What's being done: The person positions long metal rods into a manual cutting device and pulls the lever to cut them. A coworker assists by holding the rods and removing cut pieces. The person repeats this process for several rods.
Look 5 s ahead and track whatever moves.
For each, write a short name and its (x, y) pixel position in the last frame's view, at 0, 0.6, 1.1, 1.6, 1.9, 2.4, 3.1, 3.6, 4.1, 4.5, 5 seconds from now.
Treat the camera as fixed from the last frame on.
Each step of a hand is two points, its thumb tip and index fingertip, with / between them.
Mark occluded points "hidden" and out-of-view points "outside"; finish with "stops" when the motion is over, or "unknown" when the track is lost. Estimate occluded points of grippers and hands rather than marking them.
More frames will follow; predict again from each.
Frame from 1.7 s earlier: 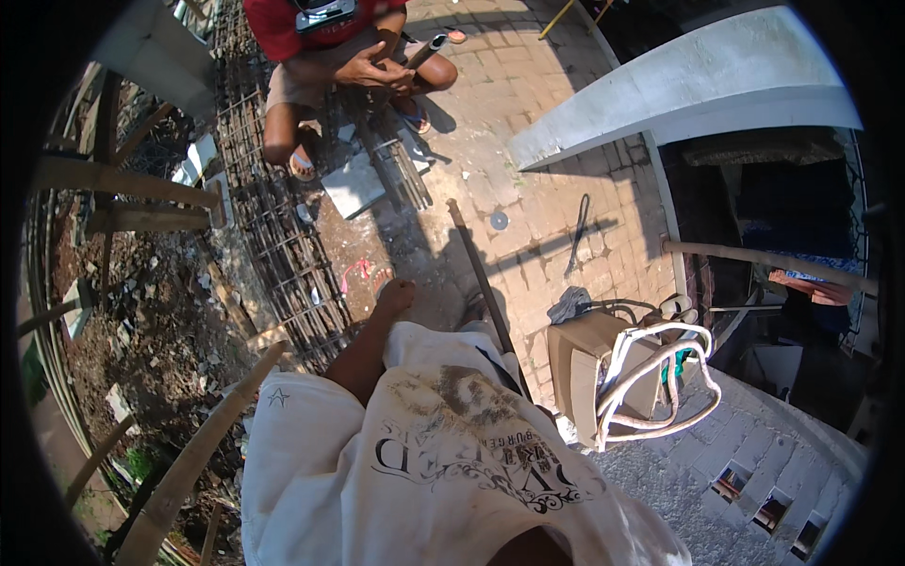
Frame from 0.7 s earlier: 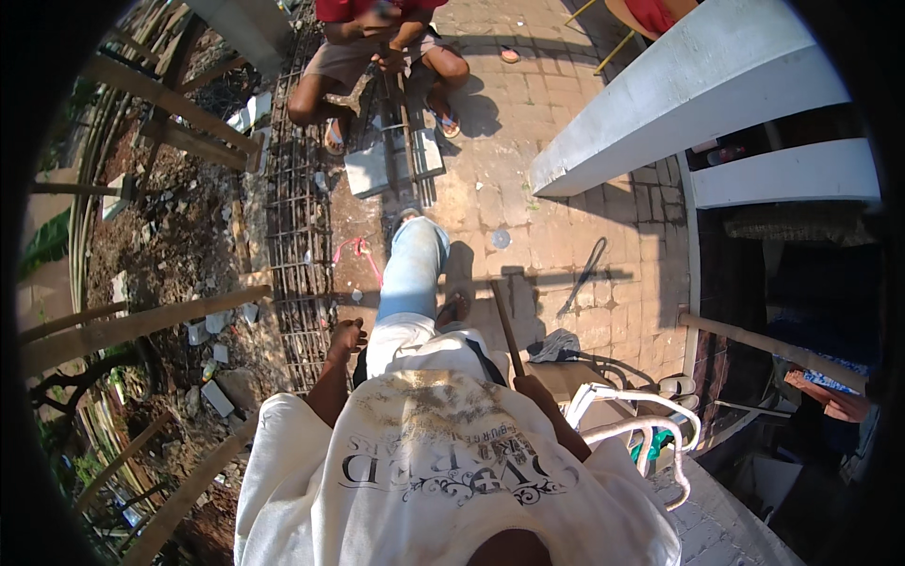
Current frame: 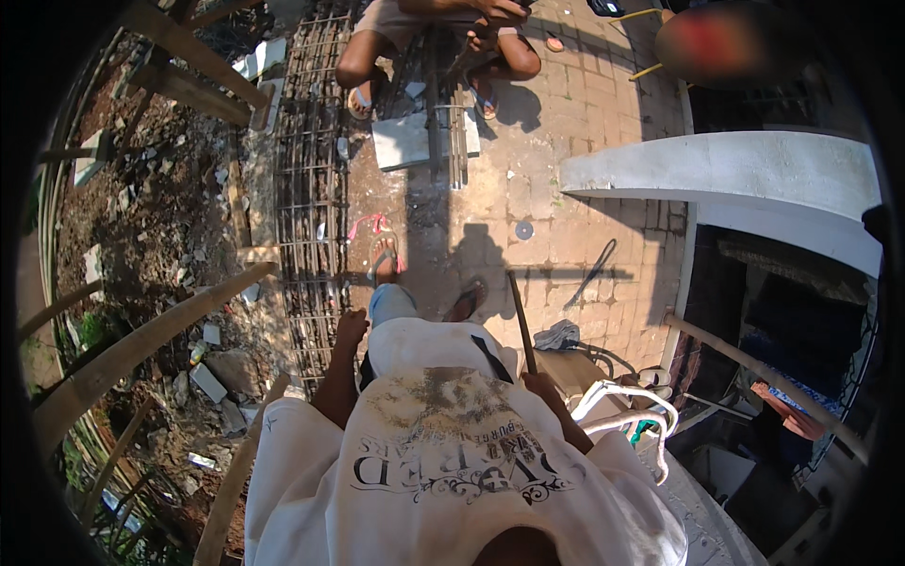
long steel bending bar with hooked head: (522, 323) (456, 283) (445, 288) (445, 282) (443, 271) (447, 266) (438, 263) (445, 262) (447, 264) (444, 267) (437, 264)
left hand: (363, 311)/(365, 318) (345, 257)/(350, 267) (377, 322)/(366, 314) (384, 362)/(365, 356) (384, 348)/(365, 347) (380, 342)/(361, 343) (388, 363)/(364, 358) (393, 368)/(368, 359) stops
right hand: (525, 372)/(528, 388) (471, 375)/(474, 385) (454, 368)/(457, 385) (453, 365)/(457, 375) (447, 366)/(453, 371) (437, 369)/(446, 370) (441, 354)/(449, 358) (444, 358)/(451, 364) (446, 361)/(450, 365) (446, 357)/(453, 361) (439, 356)/(443, 356)

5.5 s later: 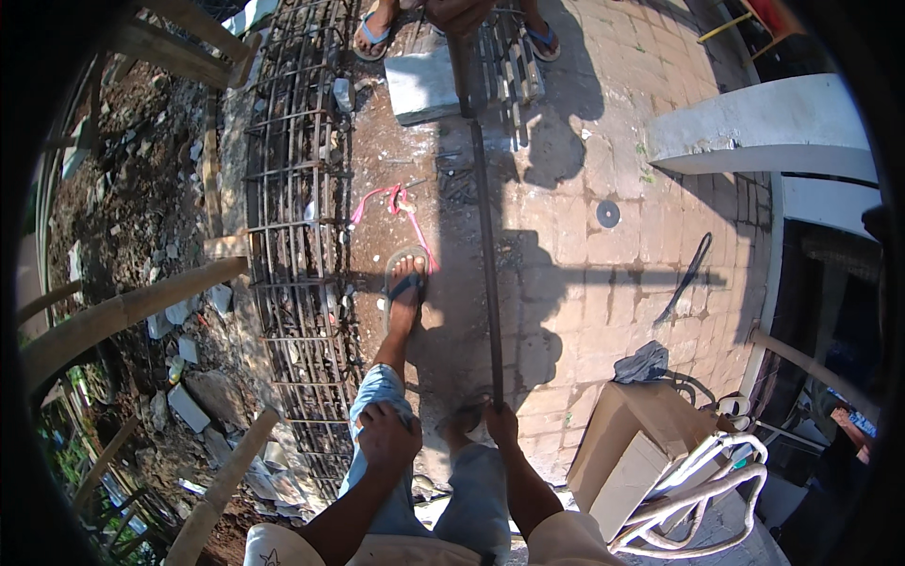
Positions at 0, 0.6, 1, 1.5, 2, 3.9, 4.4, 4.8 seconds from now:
long steel bending bar with hooked head: (489, 266) (489, 271) (486, 275) (489, 272) (508, 272) (598, 339) (608, 330) (698, 295)
long steel pipe lever with flared open end: (458, 57) (458, 57) (458, 57) (371, 46) (433, 67) outside outside (448, 1)
left hand: (413, 421)/(381, 410) (465, 312)/(450, 312) (500, 339)/(503, 358) unknown
right hand: (487, 401)/(495, 408) (503, 413)/(507, 410) (500, 430)/(508, 424) (510, 424)/(515, 425) (544, 446)/(548, 447) (643, 461)/(626, 454) (687, 464)/(672, 465) (812, 437)/(795, 443)

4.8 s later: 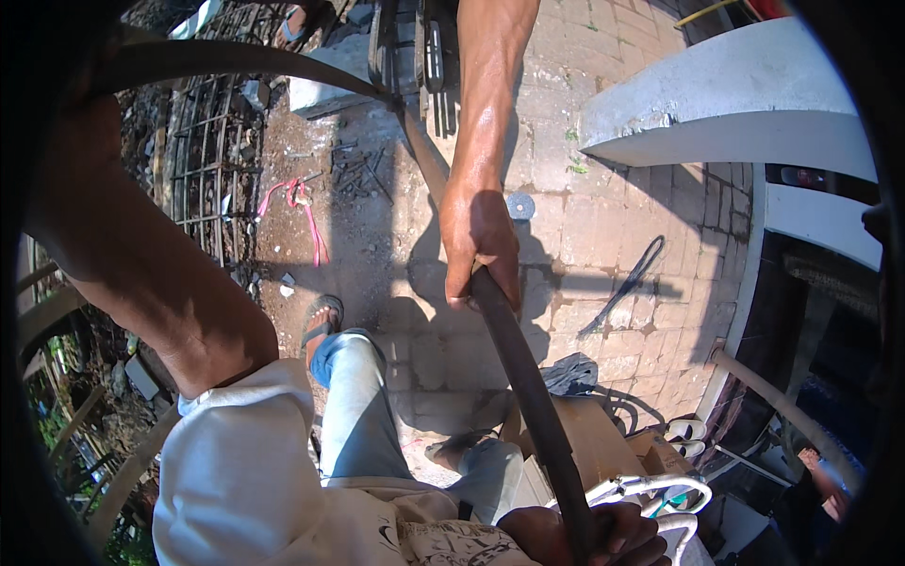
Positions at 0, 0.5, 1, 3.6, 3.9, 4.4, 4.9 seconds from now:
long steel bending bar with hooked head: (501, 323) (419, 42) (359, 32) outside hidden hidden (542, 303)
long steel pipe lever with flared open end: (216, 14) (217, 45) (166, 40) hidden hidden hidden hidden

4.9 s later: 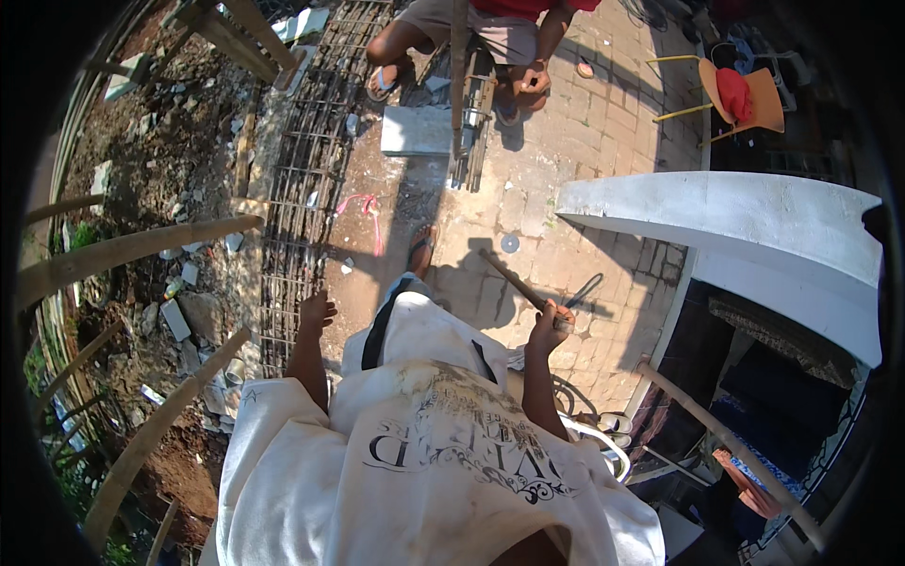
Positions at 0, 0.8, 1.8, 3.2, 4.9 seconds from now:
long steel bending bar with hooked head: (523, 287) (506, 281) (485, 296) (444, 286) (444, 320)
left hand: (326, 291)/(327, 298) (286, 204)/(294, 213) (355, 177)/(353, 186) (435, 269)/(445, 294) (439, 256)/(446, 277)
right hand: (551, 303)/(559, 309) (567, 319)/(557, 320) (483, 312)/(474, 318) (444, 382)/(452, 375) (428, 391)/(446, 383)

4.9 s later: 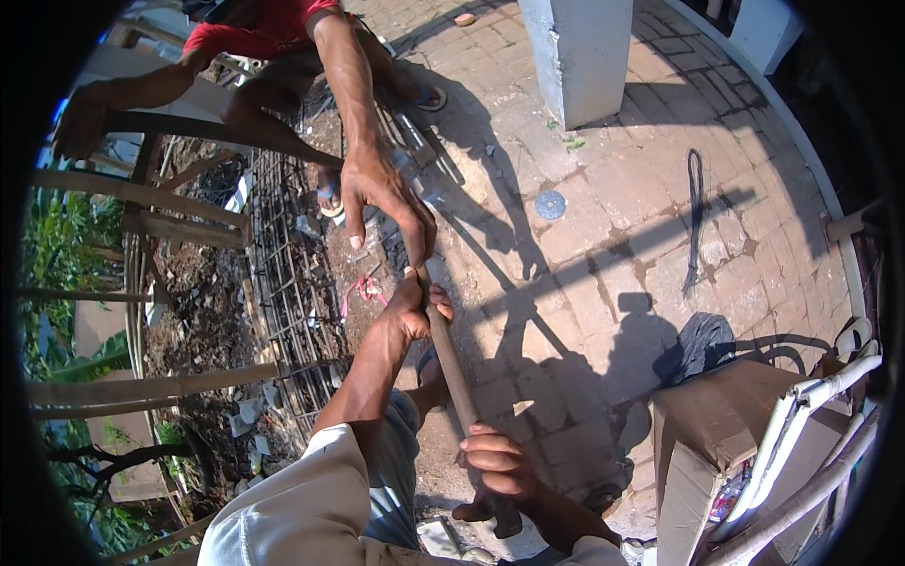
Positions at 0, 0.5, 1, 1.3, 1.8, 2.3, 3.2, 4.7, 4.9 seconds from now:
long steel bending bar with hooked head: (445, 354) (432, 331) (336, 233) (149, 116) (203, 107) (254, 12) (288, 46) hidden hidden
long steel pipe lever with flared open end: (212, 130) (230, 133) (211, 146) (197, 134) (238, 146) (266, 138) (205, 146) (263, 60) (263, 60)
left hand: (413, 269)/(434, 289) (120, 87)/(133, 82) (113, 128)/(121, 129) (126, 120)/(127, 137) (164, 120)/(166, 139) (169, 114)/(178, 119) (125, 135)/(129, 159) (164, 81)/(165, 93) (223, 99)/(234, 113)
right hand: (455, 510)/(490, 479) (464, 501)/(476, 484) (273, 464)/(306, 441) (97, 148)/(106, 162) (145, 136)/(159, 169) outside outside unknown

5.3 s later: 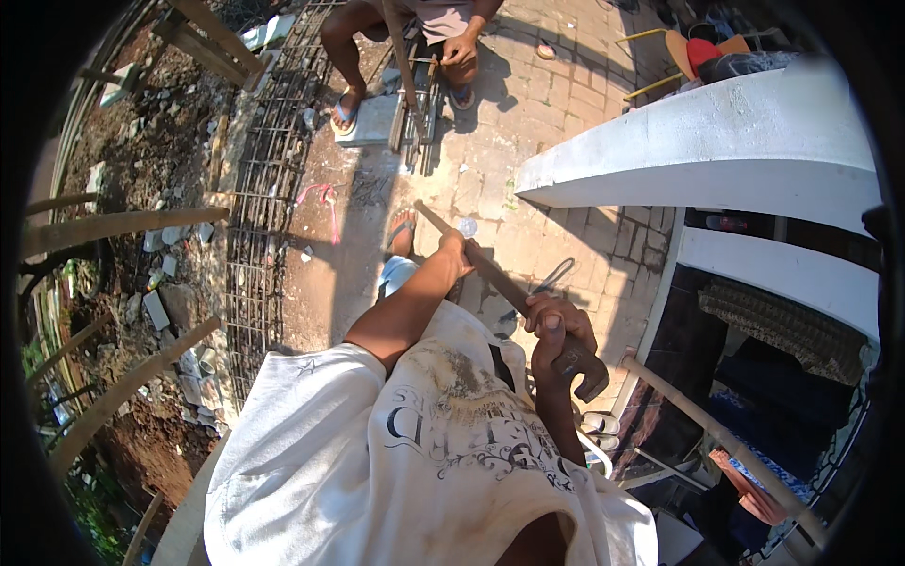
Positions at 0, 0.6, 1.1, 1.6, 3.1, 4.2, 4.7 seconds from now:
long steel bending bar with hooked head: (488, 269) (468, 308) (395, 270) (413, 274) (388, 258) (393, 255) (402, 254)
left hand: (456, 228)/(467, 236) (454, 269)/(458, 271) (409, 243)/(410, 253) (421, 252)/(422, 260) (384, 255)/(392, 279) (381, 259)/(389, 282) (386, 277)/(399, 299)
right hand: (555, 311)/(550, 331) (476, 369)/(495, 363) (374, 372)/(388, 327) (380, 321)/(413, 301) (363, 357)/(373, 353) (360, 356)/(363, 370) (374, 358)/(376, 371)

